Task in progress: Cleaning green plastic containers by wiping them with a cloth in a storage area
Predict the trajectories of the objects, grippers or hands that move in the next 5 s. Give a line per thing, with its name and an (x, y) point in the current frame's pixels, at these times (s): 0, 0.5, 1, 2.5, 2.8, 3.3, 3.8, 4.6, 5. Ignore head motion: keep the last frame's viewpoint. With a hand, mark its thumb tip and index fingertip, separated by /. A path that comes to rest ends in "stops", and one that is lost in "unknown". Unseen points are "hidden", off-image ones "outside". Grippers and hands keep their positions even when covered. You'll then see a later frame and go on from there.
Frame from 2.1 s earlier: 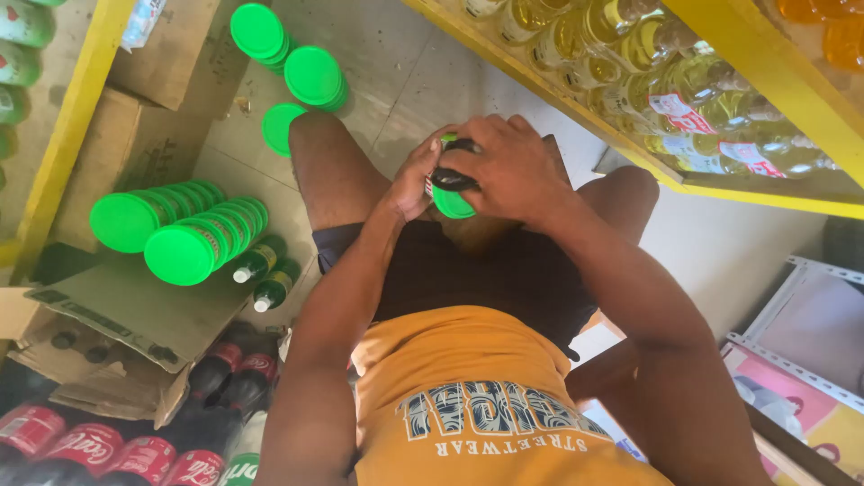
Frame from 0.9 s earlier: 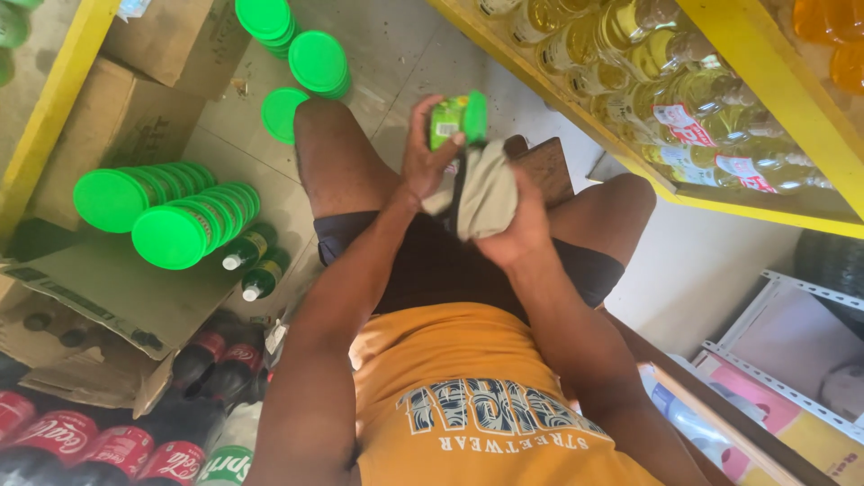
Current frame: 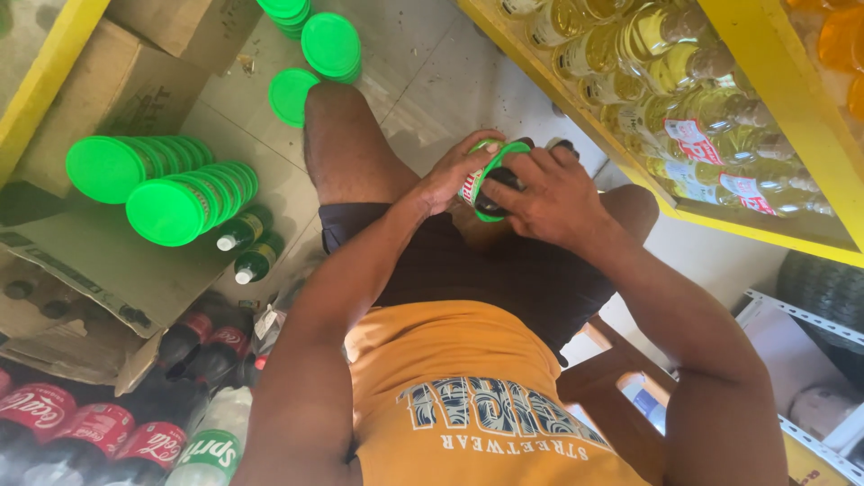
green-lidded dishwashing paste tub: (491, 177) (494, 178) (483, 145) (467, 127) (471, 133) (469, 150) (490, 203) (493, 190) (480, 182)
beige and black cloth: (502, 189) (543, 170) (544, 170) (498, 185) (504, 190) (536, 169) (540, 142) (545, 173) (482, 187)
left hand: (496, 146)/(502, 132) (488, 150)/(496, 129) (461, 116)/(472, 101) (427, 99)/(457, 110) (430, 92)/(463, 115) (435, 111)/(468, 132) (482, 156)/(498, 166) (493, 161)/(502, 146) (487, 144)/(488, 138)
right hand: (506, 209)/(484, 181) (539, 171)/(538, 158) (546, 160)/(552, 142) (496, 180)/(493, 168) (503, 194)/(495, 177) (524, 186)/(521, 160) (549, 180)/(521, 135) (540, 172)/(532, 166) (486, 197)/(483, 184)

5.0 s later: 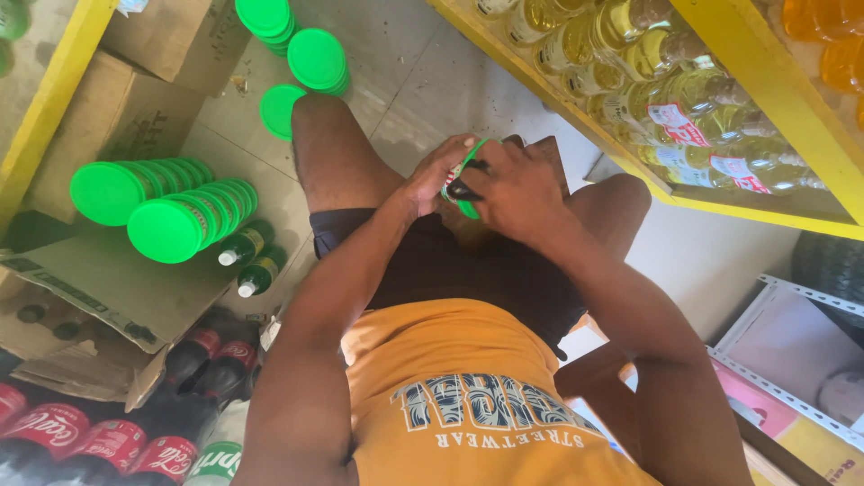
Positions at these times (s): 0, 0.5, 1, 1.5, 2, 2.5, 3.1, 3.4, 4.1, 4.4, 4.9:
green-lidded dishwashing paste tub: (467, 178) (456, 132) (443, 128) (465, 157) (471, 154) (475, 173) (439, 128) (475, 161) (551, 141) (490, 161) (491, 180)
beige and black cloth: (466, 182) (456, 192) (462, 195) (492, 128) (469, 182) (505, 154) (521, 184) (498, 212) (554, 197) (509, 206) (521, 204)
left hand: (470, 140)/(472, 135) (426, 102)/(435, 98) (412, 115)/(410, 94) (453, 141)/(452, 111) (450, 129)/(463, 114) (460, 143)/(474, 124) (406, 111)/(444, 112) (443, 122)/(472, 107) (470, 164)/(447, 132) (476, 143)/(460, 113) (502, 201)/(493, 120)
right hand: (471, 192)/(466, 179) (460, 203)/(459, 172) (459, 199)/(461, 177) (500, 117)/(508, 106) (483, 180)/(453, 171) (505, 143)/(494, 140) (539, 154)/(533, 147) (498, 180)/(494, 152) (555, 165)/(603, 134) (468, 223)/(515, 168) (514, 145)/(506, 125)

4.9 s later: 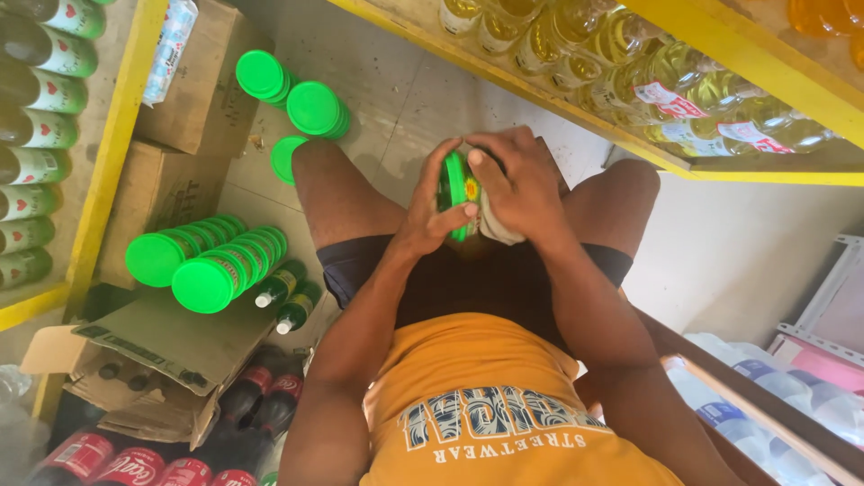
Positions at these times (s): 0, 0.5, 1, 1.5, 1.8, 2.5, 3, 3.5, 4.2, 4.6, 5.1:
green-lidded dishwashing paste tub: (463, 193) (433, 184) (433, 189) (448, 191) (442, 183) (459, 193) (469, 194) (484, 182) (483, 184) (490, 213) (504, 169)
beige and black cloth: (494, 212) (457, 224) (466, 236) (470, 228) (523, 208) (507, 184) (525, 188) (539, 190) (531, 186) (539, 203) (559, 184)
left hand: (476, 212)/(456, 137) (401, 180)/(412, 134) (394, 187)/(415, 133) (415, 189)/(433, 135) (404, 181)/(431, 128) (436, 189)/(449, 142) (477, 250)/(455, 147) (489, 252)/(454, 177) (488, 244)/(455, 182) (499, 282)/(489, 172) (483, 217)/(462, 139)
right hand: (473, 158)/(466, 140) (463, 201)/(464, 189) (458, 222)/(460, 216) (464, 208)/(470, 203) (543, 175)/(543, 170) (512, 155)/(489, 142) (499, 241)/(514, 156) (509, 224)/(514, 177) (513, 218)/(511, 176) (515, 250)/(519, 167) (513, 213)/(525, 173)

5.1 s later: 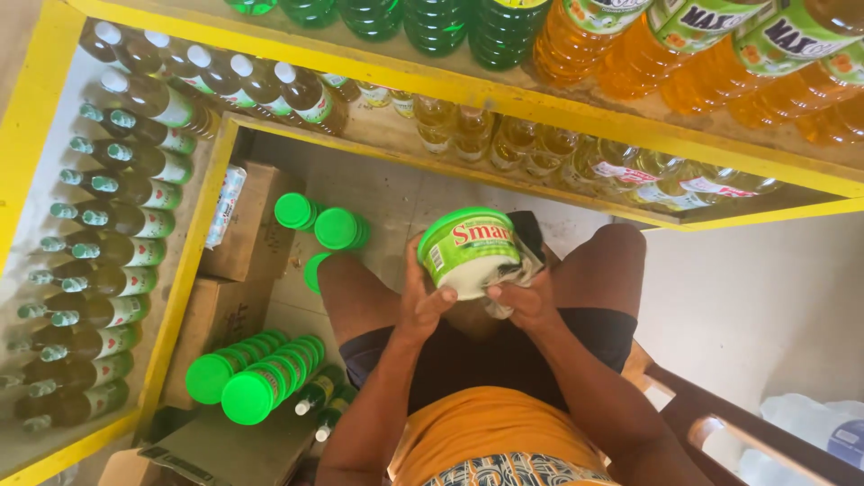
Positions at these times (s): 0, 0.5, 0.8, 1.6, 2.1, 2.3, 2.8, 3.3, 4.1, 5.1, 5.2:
green-lidded dishwashing paste tub: (470, 251) (452, 258) (459, 267) (445, 268) (448, 274) (456, 284) (459, 287) (457, 286) (433, 266) (464, 268) (483, 268)
beige and black cloth: (521, 257) (500, 308) (507, 236) (456, 300) (445, 301) (462, 257) (462, 263) (464, 259) (475, 302) (502, 295) (523, 277)
left hand: (454, 295)/(433, 231) (398, 249)/(435, 235) (411, 256)/(438, 229) (398, 255)/(426, 242) (413, 253)/(434, 262) (423, 261)/(443, 261) (433, 264)/(442, 246) (427, 266)/(441, 247) (392, 263)/(410, 250) (428, 250)/(446, 243) (456, 272)/(456, 247)
right hand: (486, 288)/(490, 251) (491, 341)/(494, 292) (493, 247)/(508, 210) (439, 330)/(437, 298) (435, 311)/(432, 291) (457, 260)/(453, 243) (456, 266)/(458, 249) (456, 260)/(459, 246) (457, 300)/(466, 282) (486, 276)/(489, 275) (501, 267)/(502, 238)

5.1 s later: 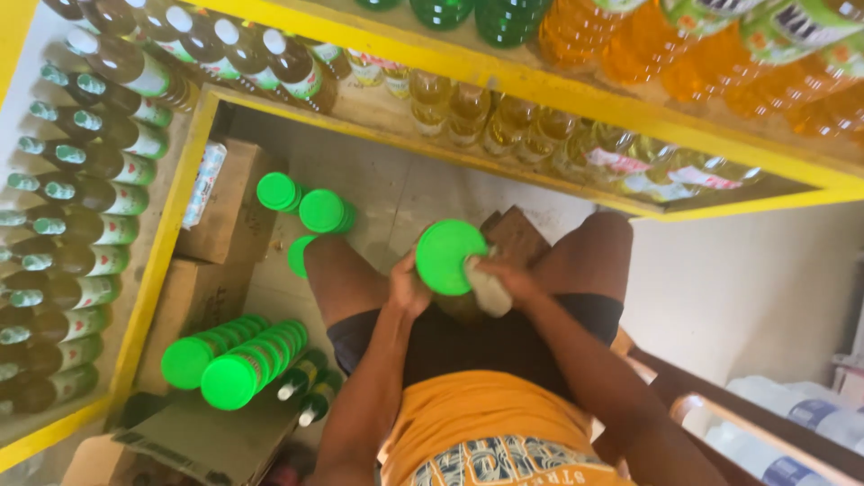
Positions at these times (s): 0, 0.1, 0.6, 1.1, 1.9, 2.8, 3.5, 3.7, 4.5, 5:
green-lidded dishwashing paste tub: (451, 257) (470, 256) (483, 270) (472, 269) (471, 269) (473, 265) stops
beige and black cloth: (489, 283) (510, 266) (505, 253) (466, 262) (465, 254) (465, 289) (467, 282) (484, 253) (501, 278) (496, 278)
left hand: (416, 237)/(434, 231) (443, 260)/(443, 236) (462, 278)/(457, 260) (454, 273)/(451, 256) (455, 270)/(450, 256) (452, 266)/(447, 255) (457, 271)/(451, 257) (458, 271)/(452, 257) stops
right hand: (473, 264)/(476, 263) (488, 255)/(489, 227) (494, 247)/(492, 225) (471, 273)/(457, 259) (468, 263)/(467, 250) (474, 304)/(472, 292) (475, 293)/(472, 281) (485, 261)/(491, 247) (506, 286)/(514, 285) (494, 282)/(490, 269)

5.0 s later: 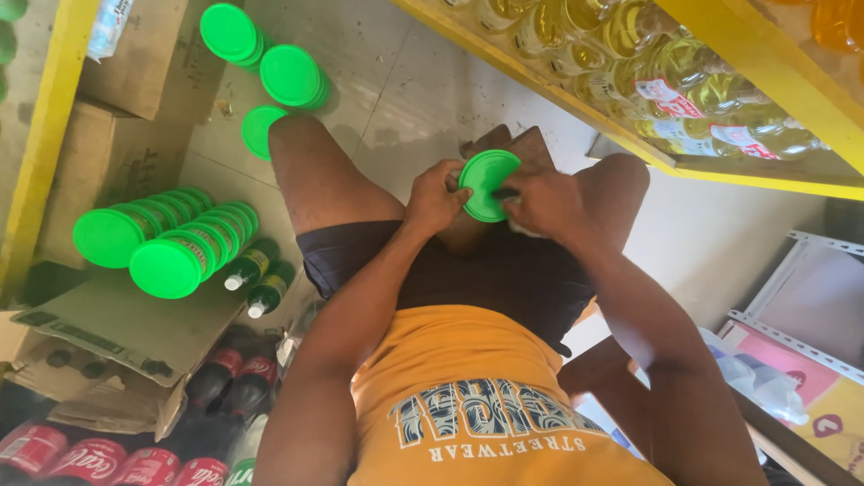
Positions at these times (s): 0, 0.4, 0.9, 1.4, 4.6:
beige and black cloth: (510, 203) (478, 165) (523, 184) (485, 159) (577, 167)
left hand: (470, 195)/(465, 168) (470, 188)/(466, 165) (471, 189)/(462, 169) (464, 187)/(458, 172) (482, 147)/(485, 109)
right hand: (506, 207)/(505, 191) (482, 165)/(478, 154) (520, 179)/(528, 163) (495, 169)/(493, 152) (566, 186)/(569, 137)

